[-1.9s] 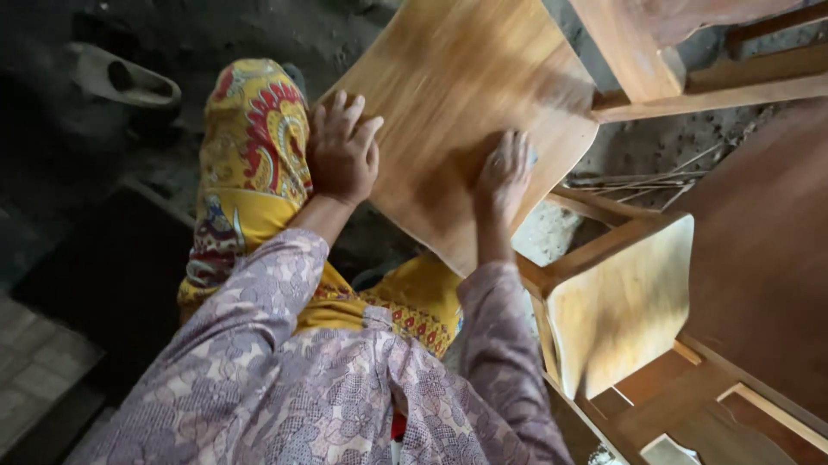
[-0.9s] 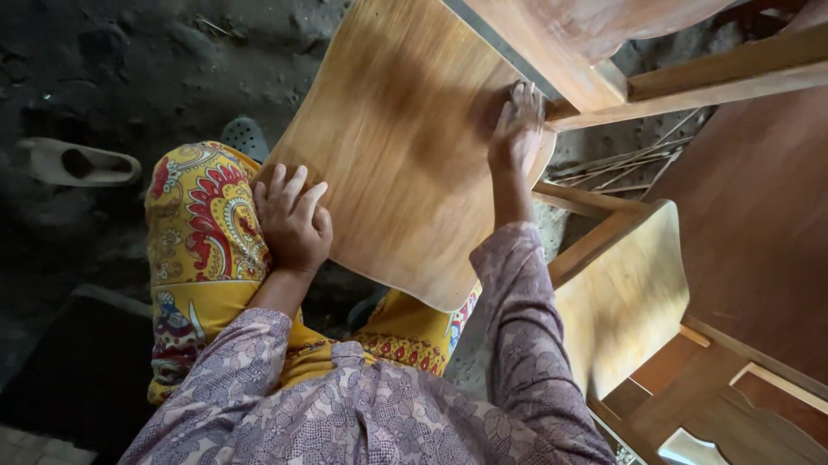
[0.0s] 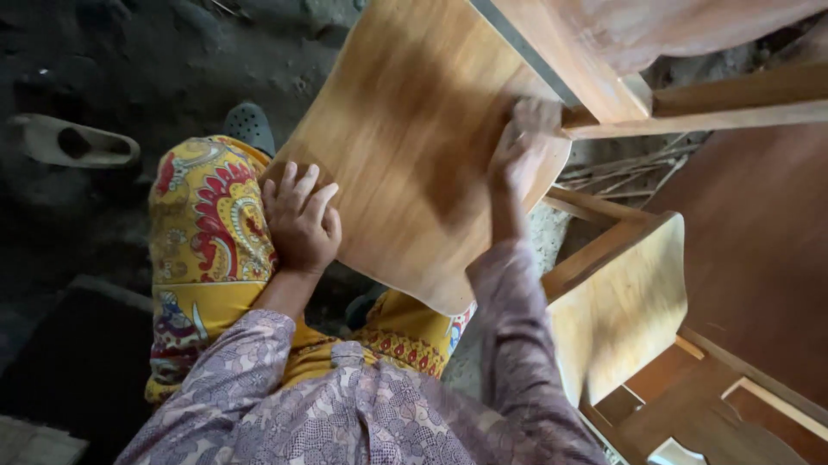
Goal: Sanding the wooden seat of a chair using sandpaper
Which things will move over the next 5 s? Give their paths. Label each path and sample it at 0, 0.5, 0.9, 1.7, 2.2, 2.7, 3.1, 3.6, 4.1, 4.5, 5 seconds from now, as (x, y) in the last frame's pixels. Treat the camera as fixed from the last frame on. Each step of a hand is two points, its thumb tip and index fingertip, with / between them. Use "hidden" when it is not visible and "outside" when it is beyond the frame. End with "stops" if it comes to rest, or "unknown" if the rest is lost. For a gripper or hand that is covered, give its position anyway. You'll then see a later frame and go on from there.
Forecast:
small grey sandpaper piece: (532, 118) (469, 192) (470, 165) (414, 252) (447, 127) (481, 63) (403, 269) (525, 136) (531, 133) (437, 278) (518, 193)
right hand: (513, 126)/(522, 104) (455, 203)/(462, 175) (456, 173)/(461, 147) (392, 271)/(396, 241) (438, 127)/(448, 101) (473, 73)/(485, 41) (380, 291)/(394, 252) (513, 119)/(523, 114) (514, 126)/(523, 126) (422, 292)/(439, 268) (511, 190)/(529, 176)

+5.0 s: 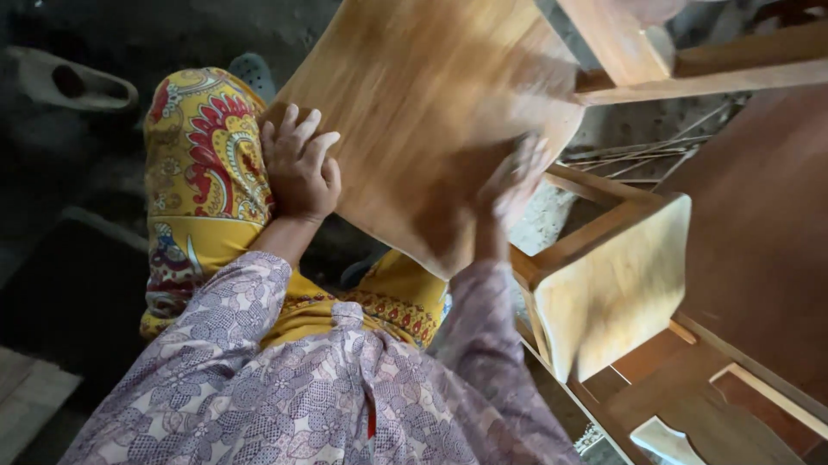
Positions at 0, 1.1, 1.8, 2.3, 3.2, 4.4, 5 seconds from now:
small grey sandpaper piece: (525, 155) (445, 239) (533, 39) (435, 213) (553, 73) (420, 291) (421, 286)
left hand: (319, 150)/(339, 138) (328, 113)/(328, 59) (330, 102)/(319, 45) (331, 102)/(319, 47) (339, 104)/(322, 49) (368, 283)/(395, 254) (384, 311)/(394, 274)
right hand: (518, 153)/(538, 137) (427, 247)/(450, 223) (509, 46)/(538, 18) (415, 225)/(439, 199) (536, 77)/(564, 55) (409, 295)/(418, 285) (431, 290)/(443, 282)

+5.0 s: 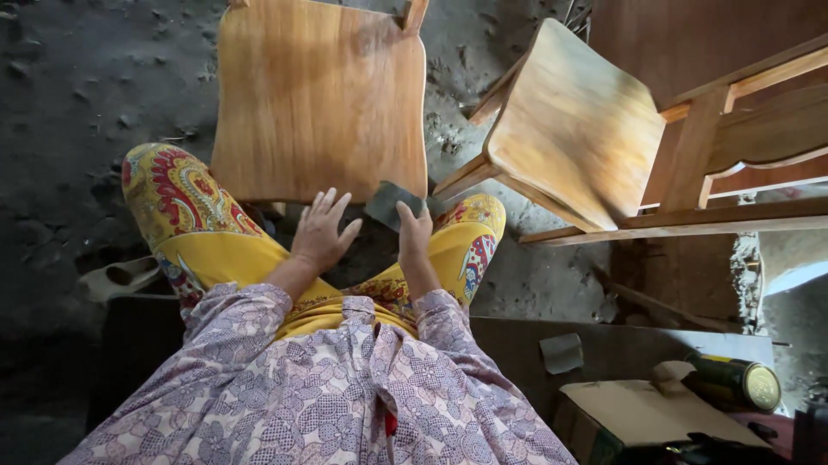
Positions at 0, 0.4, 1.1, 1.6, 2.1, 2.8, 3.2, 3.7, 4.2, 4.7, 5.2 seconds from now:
small grey sandpaper piece: (392, 205) (365, 192) (297, 179) (286, 184) (292, 185) (265, 180) (267, 179) (264, 176) (243, 175) (210, 161) (326, 143)
left hand: (360, 225)/(349, 195) (377, 209)/(370, 197) (300, 188)/(299, 180) (284, 183)/(287, 185) (292, 184)/(295, 196) (261, 173)/(270, 182) (262, 174)/(271, 181) (257, 171)/(259, 175) (240, 172)/(249, 179) (221, 169)/(200, 146) (328, 164)/(321, 129)
right hand: (398, 200)/(408, 194) (371, 197)/(378, 203) (391, 223)/(389, 221) (381, 222)/(379, 218) (383, 201)/(385, 194) (391, 182)/(388, 172) (399, 142)/(418, 137) (396, 131)/(413, 152) (396, 142)/(411, 166) (406, 149)/(409, 169) (408, 150)/(412, 171)

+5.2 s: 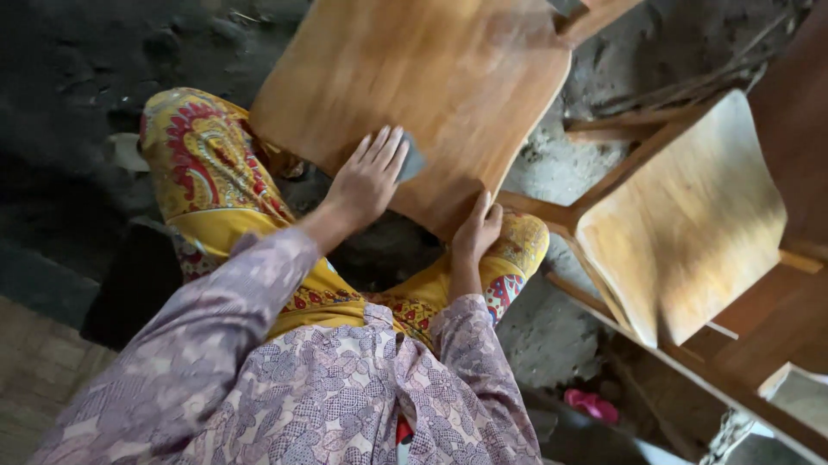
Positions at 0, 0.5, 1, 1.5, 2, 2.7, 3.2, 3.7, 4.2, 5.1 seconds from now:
small grey sandpaper piece: (405, 158) (438, 161) (486, 89) (450, 205) (518, 109) (518, 97) (442, 216) (516, 56) (454, 203) (438, 197)
left hand: (397, 179)/(407, 143) (427, 181)/(441, 144) (484, 111)/(491, 82) (444, 223)/(457, 195) (515, 126)/(525, 98) (514, 109)/(525, 80) (435, 234)/(449, 208) (517, 65)/(521, 45) (449, 215)/(466, 190) (433, 212)/(452, 187)
right hand: (488, 194)/(481, 212) (497, 196)/(478, 209) (501, 204)/(481, 212) (503, 201)/(483, 206) (503, 201)/(483, 206) (504, 202)/(483, 207) (507, 202)/(484, 206) (504, 200)/(484, 207) stops

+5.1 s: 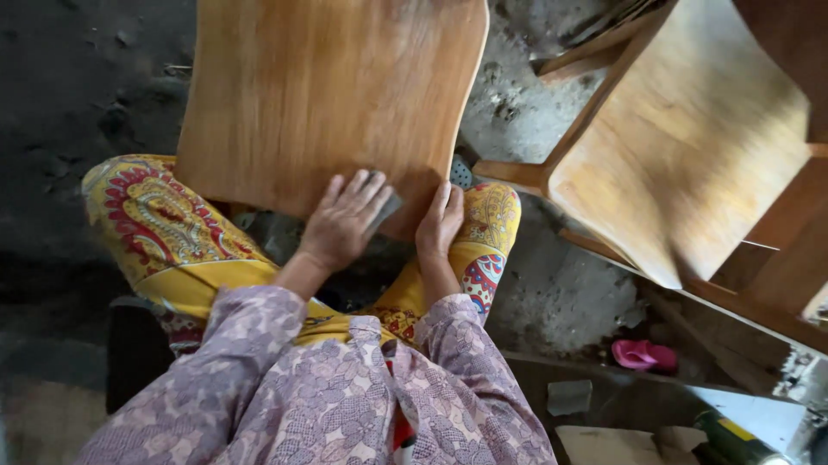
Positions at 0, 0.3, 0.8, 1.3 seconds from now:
small grey sandpaper piece: (382, 203) (269, 165) (224, 179) (224, 189)
left hand: (382, 219)/(393, 188) (280, 187)/(270, 159) (222, 185)/(217, 186) (221, 181)/(226, 189)
right hand: (449, 184)/(439, 191) (446, 180)/(438, 190) (450, 172)/(447, 172) (439, 159)/(443, 158)

